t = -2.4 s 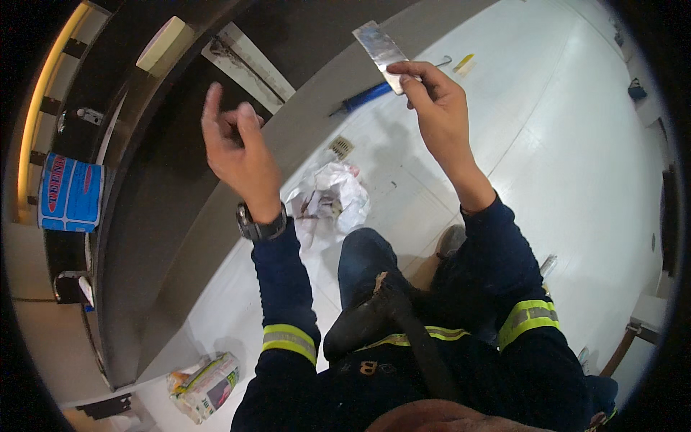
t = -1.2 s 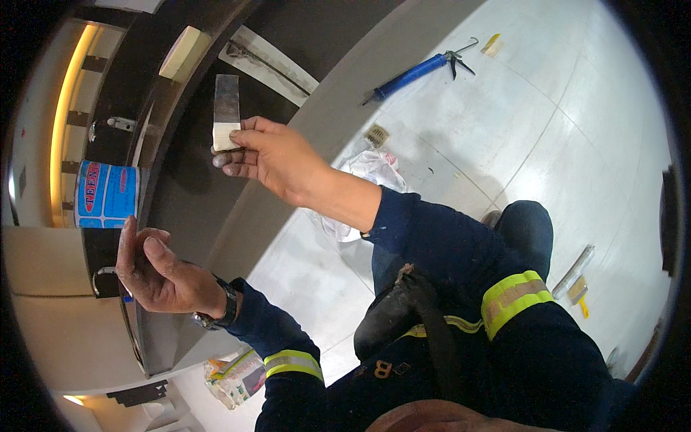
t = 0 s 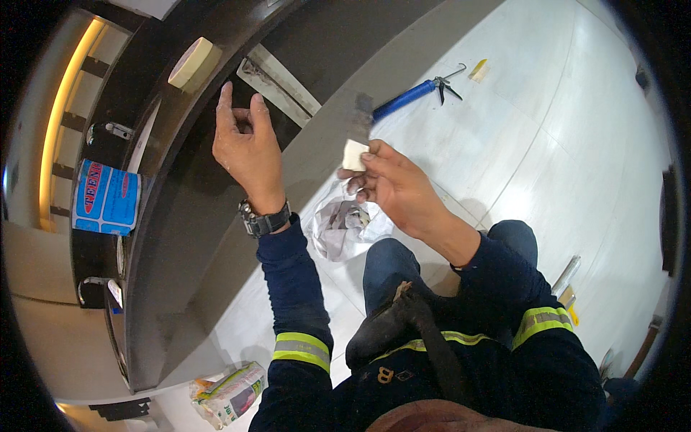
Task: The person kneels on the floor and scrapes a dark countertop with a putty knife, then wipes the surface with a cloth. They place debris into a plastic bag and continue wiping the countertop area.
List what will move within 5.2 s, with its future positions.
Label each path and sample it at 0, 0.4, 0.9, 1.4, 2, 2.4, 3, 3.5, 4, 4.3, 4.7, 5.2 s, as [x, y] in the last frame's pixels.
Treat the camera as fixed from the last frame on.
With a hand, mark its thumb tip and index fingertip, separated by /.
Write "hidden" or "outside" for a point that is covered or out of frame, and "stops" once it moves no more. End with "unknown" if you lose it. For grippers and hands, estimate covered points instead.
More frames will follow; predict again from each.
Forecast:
putty knife with white handle: [358, 133] [380, 126] [381, 122] [378, 123] [378, 123] [379, 124] [382, 122] [400, 104] [408, 98] [408, 101] [409, 109] [387, 113]
strip of masking tape: [272, 95] [272, 95] [272, 95] [276, 95] [281, 98] [281, 101] [302, 117] [323, 143] [332, 152] [332, 159] [342, 177] [339, 201]
left hand: [258, 97]/[230, 86] [248, 85]/[233, 82] [250, 82]/[235, 82] [240, 78]/[235, 80] [254, 87]/[248, 89] [269, 103]/[266, 102] [321, 145]/[315, 143] [347, 183]/[343, 178] [360, 201]/[356, 196] [350, 198]/[347, 194] [324, 189]/[321, 188] [331, 208]/[328, 207]
right hand: [366, 153]/[357, 155] [387, 147]/[379, 144] [390, 144]/[382, 142] [386, 145]/[378, 143] [386, 147]/[380, 146] [386, 148]/[378, 146] [389, 146]/[377, 143] [408, 127]/[393, 121] [422, 116]/[402, 118] [421, 120]/[402, 122] [428, 123]/[408, 122] [396, 134]/[386, 128]

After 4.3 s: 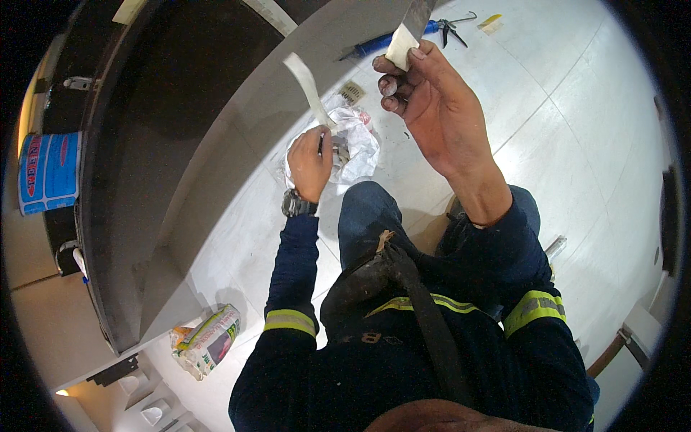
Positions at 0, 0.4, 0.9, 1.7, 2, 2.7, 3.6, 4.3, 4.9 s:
putty knife with white handle: [412, 26] [413, 37] [381, 40] [340, 16] [332, 21] [331, 30] [301, 70] hidden hidden
strip of masking tape: [309, 91] [319, 112] [314, 138] [330, 154] [336, 153] hidden hidden hidden hidden
left hand: [327, 136]/[323, 131] [297, 125]/[294, 123] [306, 145]/[302, 144] [320, 155]/[314, 153] [323, 146]/[316, 143] [337, 83]/[343, 79] [294, 92]/[304, 90] [262, 135]/[274, 130] [266, 144]/[275, 141]
right hand: [428, 52]/[401, 51] [437, 57]/[409, 52] [390, 66]/[377, 59] [367, 18]/[364, 7] [358, 21]/[355, 10] [357, 31]/[348, 25] [312, 79]/[313, 76] [278, 40]/[266, 32] [287, 34]/[278, 28]

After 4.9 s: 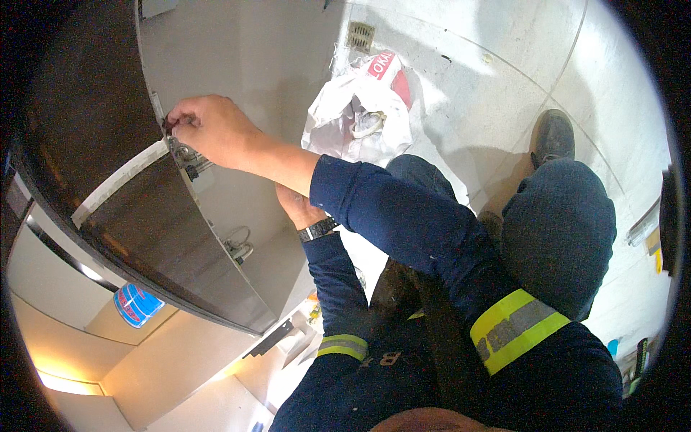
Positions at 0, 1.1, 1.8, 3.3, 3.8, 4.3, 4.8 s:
right hand: [177, 129]/[173, 122] [173, 137]/[178, 132] [175, 133]/[175, 128] [176, 137]/[182, 132] [178, 136]/[185, 134] [170, 140]/[173, 132] [172, 134]/[175, 129]

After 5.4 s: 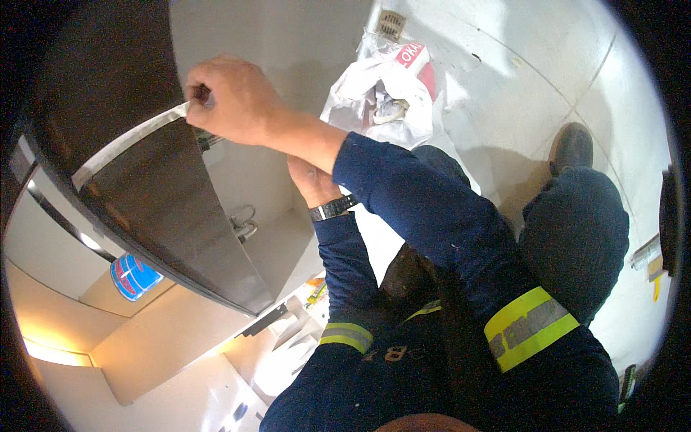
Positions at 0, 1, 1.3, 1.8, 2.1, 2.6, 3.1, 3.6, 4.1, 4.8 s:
putty knife with white handle: hidden [318, 128] [312, 128] [311, 132] [313, 133] [311, 145] [351, 146] [352, 144] [343, 143] [340, 138]
strip of masking tape: [130, 139] [109, 199] [94, 244] [87, 306] [81, 324] [108, 311] [344, 148] [372, 124] stops
left hand: [292, 139]/[304, 126] [322, 149]/[326, 141] [318, 149]/[323, 139] [317, 152]/[321, 143] [320, 153]/[322, 144] [316, 164]/[320, 155] [351, 162]/[356, 158] [354, 161]/[358, 155] [347, 161]/[350, 155] [345, 157]/[347, 150]
right hand: [192, 107]/[198, 98] [188, 132]/[189, 125] [150, 165]/[144, 161] [94, 233]/[91, 222] [72, 261]/[65, 249] [63, 254]/[61, 231] [349, 125]/[356, 122] [379, 103]/[379, 98] [380, 109]/[380, 104] [383, 112]/[378, 102]

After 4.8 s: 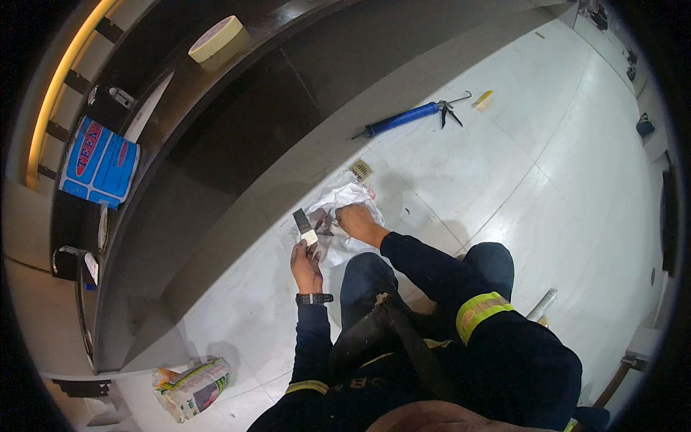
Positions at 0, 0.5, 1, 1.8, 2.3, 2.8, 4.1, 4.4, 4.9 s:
putty knife with white handle: [306, 227] [301, 231] [295, 230] [306, 216] [327, 203] [336, 150] [297, 90] [303, 90] [298, 82]
left hand: [302, 243]/[304, 239] [297, 247]/[299, 245] [293, 244]/[294, 242] [305, 233]/[307, 230] [298, 233]/[307, 229] [195, 200]/[185, 178] [161, 88]/[158, 77] stops
right hand: [340, 224]/[340, 216] [333, 227]/[333, 226] [326, 230]/[326, 230] [320, 228]/[317, 231] [337, 218]/[335, 218] [352, 166]/[344, 164] [313, 104]/[304, 103] [318, 106]/[309, 105] [312, 96]/[305, 96]

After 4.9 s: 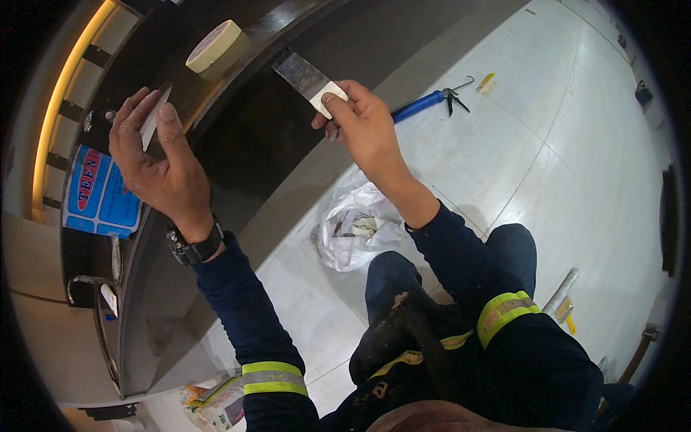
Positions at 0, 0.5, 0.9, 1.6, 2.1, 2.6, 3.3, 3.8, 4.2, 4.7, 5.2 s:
putty knife with white handle: [310, 83] [321, 98] [319, 98] [316, 94] [309, 109] [356, 149] [336, 136] [374, 127] [354, 138] [318, 138] [397, 192]
left hand: [167, 103]/[159, 92] [164, 105]/[157, 93] [167, 104]/[159, 93] [165, 104]/[158, 93] [168, 104]/[158, 92] [164, 102]/[154, 90] [164, 101]/[153, 91] [160, 101]/[151, 89] [163, 101]/[153, 89] [167, 101]/[162, 87] [282, 216]/[274, 197]
right hand: [327, 97]/[318, 97] [341, 113]/[333, 113] [337, 113]/[327, 113] [335, 108]/[326, 108] [332, 117]/[321, 115] [369, 161]/[361, 162] [349, 148]/[341, 146] [387, 135]/[388, 129] [366, 149]/[363, 148] [335, 147]/[331, 147] [408, 190]/[404, 192]

